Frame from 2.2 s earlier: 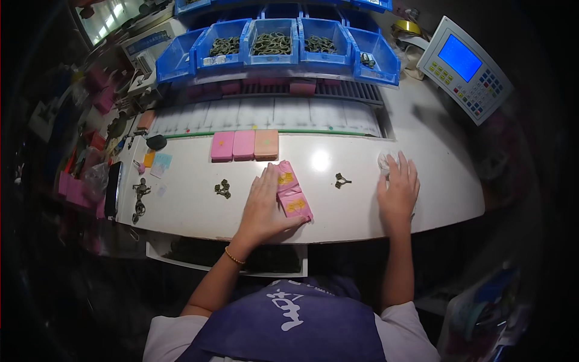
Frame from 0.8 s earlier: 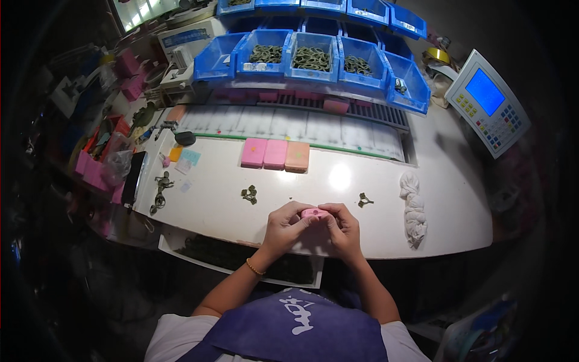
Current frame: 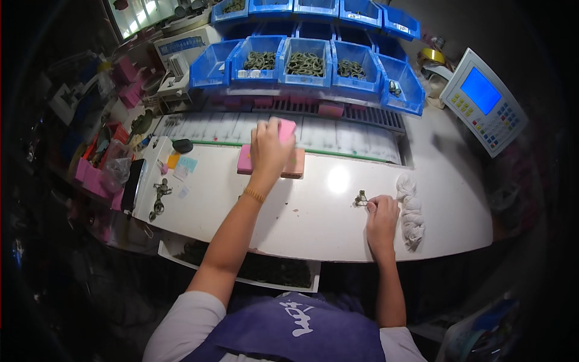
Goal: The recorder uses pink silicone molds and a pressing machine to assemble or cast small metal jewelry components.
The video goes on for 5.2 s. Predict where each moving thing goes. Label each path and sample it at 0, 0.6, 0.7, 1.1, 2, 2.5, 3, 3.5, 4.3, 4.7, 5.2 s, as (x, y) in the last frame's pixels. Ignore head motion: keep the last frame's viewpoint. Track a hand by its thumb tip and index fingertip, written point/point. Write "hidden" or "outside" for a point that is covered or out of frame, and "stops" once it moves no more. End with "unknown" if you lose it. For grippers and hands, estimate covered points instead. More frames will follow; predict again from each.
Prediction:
pink silicone mold: (285, 130) (173, 122) stops
orange silicone mold: (295, 163) (295, 163) (295, 163) (295, 163) (282, 161) (296, 177) (305, 226) (309, 222) (315, 220) (311, 219) (314, 213)
small green forked casting: (361, 199) (320, 220) (315, 222) (308, 229) (244, 188) stops
small green forked casting: hidden hidden hidden hidden hidden hidden hidden (295, 221) (317, 225) (316, 226) (336, 213)
left hand: (293, 139)/(279, 127) (327, 232)/(329, 233) (318, 230)/(324, 230) (308, 234)/(312, 229) (312, 171)/(298, 149) (303, 191)/(290, 168) (315, 239)/(309, 212) (294, 229)/(288, 206) (315, 232)/(317, 209) (308, 229)/(310, 205) (315, 230)/(298, 190)
right hand: (370, 205)/(372, 204) (332, 230)/(336, 227) (324, 235)/(327, 230) (314, 244)/(316, 239) (298, 273)/(310, 277) (305, 236)/(313, 211) (308, 233)/(309, 214) (333, 220)/(325, 213) (320, 225)/(321, 220) (320, 220)/(325, 224) (344, 215)/(340, 219)

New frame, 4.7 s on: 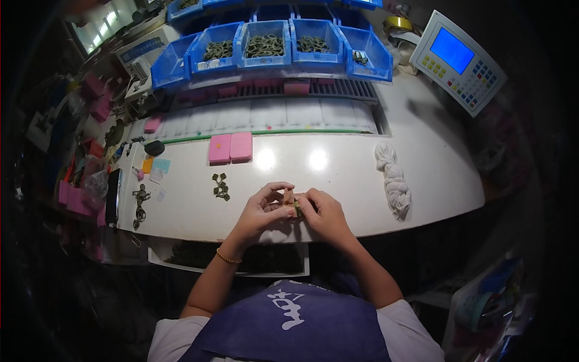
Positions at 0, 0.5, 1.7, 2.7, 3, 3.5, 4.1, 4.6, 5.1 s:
orange silicone mold: (289, 200) (292, 193) (292, 195) (279, 196) (251, 104) stops
small green forked casting: (297, 206) (317, 190) (334, 182) (335, 176) (329, 170) (321, 174) (301, 188) (244, 190) hidden
dusky pink silicone mold: (296, 88) (296, 88) (296, 88) (296, 88) (296, 88) (296, 88) (296, 88) (296, 88) (322, 92)
left hand: (289, 210)/(289, 186) (299, 211)/(274, 172) (305, 214)/(275, 168) (282, 201)/(274, 178) (257, 108)/(245, 105) (297, 172)/(292, 167) (308, 195)/(309, 203) (247, 196)/(248, 204) (230, 155)/(222, 169)
right hand: (301, 200)/(307, 203) (325, 191)/(322, 196) (355, 190)/(353, 163) (342, 184)/(344, 181) (340, 179)/(343, 178) (328, 187)/(331, 187) (309, 205)/(312, 201) (284, 257)/(293, 258) (315, 98)/(330, 96)

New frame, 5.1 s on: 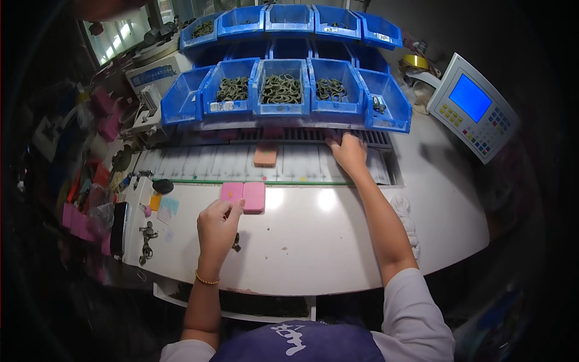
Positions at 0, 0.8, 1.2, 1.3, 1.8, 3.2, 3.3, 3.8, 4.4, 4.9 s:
knotted white cloth: (406, 222) (406, 222) (406, 222) (406, 222) (406, 222) (406, 222) (406, 222) (406, 222) (406, 222) (389, 230)
pink silicone mold: (254, 197) (254, 197) (254, 197) (254, 197) (288, 228) (300, 257) (302, 260) (311, 259) (295, 251) (298, 247)
small green forked casting: hidden hidden hidden hidden hidden (287, 255) (287, 256) (312, 256) (313, 246) (332, 225)
dusky pink silicone mold: (335, 138) (323, 138) stops
left hand: (240, 205)/(231, 217) (265, 137)/(266, 132) (234, 209)/(223, 202) (238, 214)/(228, 207) (294, 249)/(281, 225) (286, 260)/(278, 242) (283, 262)/(277, 241) (313, 265)/(309, 242) (288, 250)/(269, 228) (306, 270)/(279, 216)
right hand: (327, 143)/(342, 141) (332, 143)/(336, 135) (301, 201)/(298, 182) (278, 215)/(274, 184) (292, 245)/(280, 226) (324, 246)/(324, 231) (322, 252)/(326, 233) (315, 254)/(317, 253) (321, 245)/(316, 255) (391, 231)/(390, 210)

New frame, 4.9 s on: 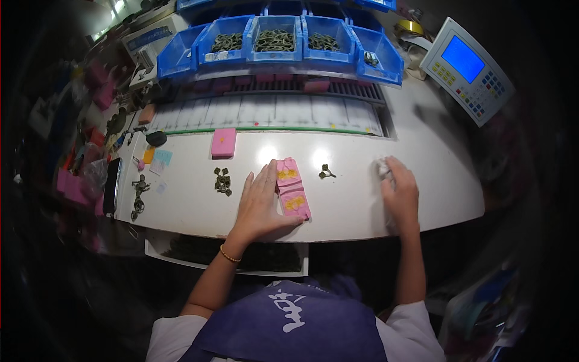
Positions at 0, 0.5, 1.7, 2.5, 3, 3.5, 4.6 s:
knotted white cloth: (385, 181) (289, 169) (390, 186) stops
pink silicone mold: (291, 189) (289, 201) (280, 226) (181, 109) stops
pink silicone mold with yellow mark: (223, 142) (223, 142) (223, 142) (223, 142) (223, 142) (223, 142) (303, 196)
small green forked casting: (327, 172) hidden (326, 173) (316, 174) (295, 192) (295, 201) hidden
left hand: (300, 220)/(273, 161) (303, 217)/(271, 160) (302, 224)/(302, 200) (261, 164)/(256, 159) (298, 202)/(304, 201) (296, 210)/(301, 205) (303, 210)/(296, 179)
right hand: (387, 183)/(386, 160) (306, 184)/(296, 166) (336, 181)/(339, 173) (324, 184)/(328, 184) (306, 207)/(311, 204) (303, 218)/(299, 225) (312, 202)/(304, 185)

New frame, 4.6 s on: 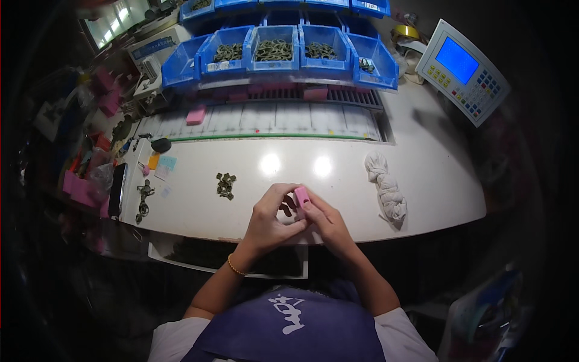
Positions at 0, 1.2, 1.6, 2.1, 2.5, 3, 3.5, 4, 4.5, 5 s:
pink silicone mold with yellow mark: (302, 200) (303, 206) (294, 214) (280, 209) (291, 213) (289, 214) (296, 194) (304, 197) (304, 197) (298, 203)
green forked casting with pins: hidden (309, 204) (300, 206) (288, 209) (279, 210) (277, 213) hidden hidden hidden hidden
bunch of small green castings: (225, 186) (225, 186) (225, 186) (225, 186) (225, 186) (225, 186) (225, 186) (217, 183) (195, 150) (174, 117)
left hand: (303, 213)/(296, 184) (302, 228)/(287, 207) (288, 211)/(281, 217) (276, 200)/(273, 204) (268, 202)/(270, 212) (263, 206)/(266, 219) (279, 194)/(284, 201) (236, 243)/(245, 250) (232, 247)/(245, 243) (163, 107)/(168, 102)
right hand: (311, 206)/(304, 190) (325, 191)/(320, 186) (296, 188)/(293, 178) (287, 235)/(277, 206) (309, 227)/(309, 208) (311, 226)/(309, 208) (292, 220)/(282, 199) (218, 189)/(218, 171) (240, 275)/(224, 261) (282, 227)/(291, 192)

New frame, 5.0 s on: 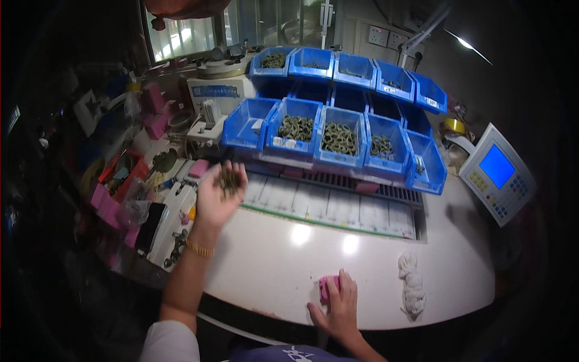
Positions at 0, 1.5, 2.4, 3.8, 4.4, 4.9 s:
pink silicone mold with yellow mark: (330, 289) (336, 289) (332, 288) (348, 280) (349, 275) (354, 279)
green forked casting with pins: hidden hidden (335, 300) (381, 281) (385, 282) (361, 288)
left hand: (217, 166)/(224, 164) (326, 304)/(324, 296) (334, 318)/(326, 263) (344, 301)/(348, 263) (340, 294)/(352, 288) (362, 297)/(368, 291)
right hand: (310, 307)/(328, 280) (343, 283)/(336, 277) (339, 314)/(345, 303) (380, 296)/(388, 295) (383, 297)/(392, 296) (371, 299)/(357, 299)

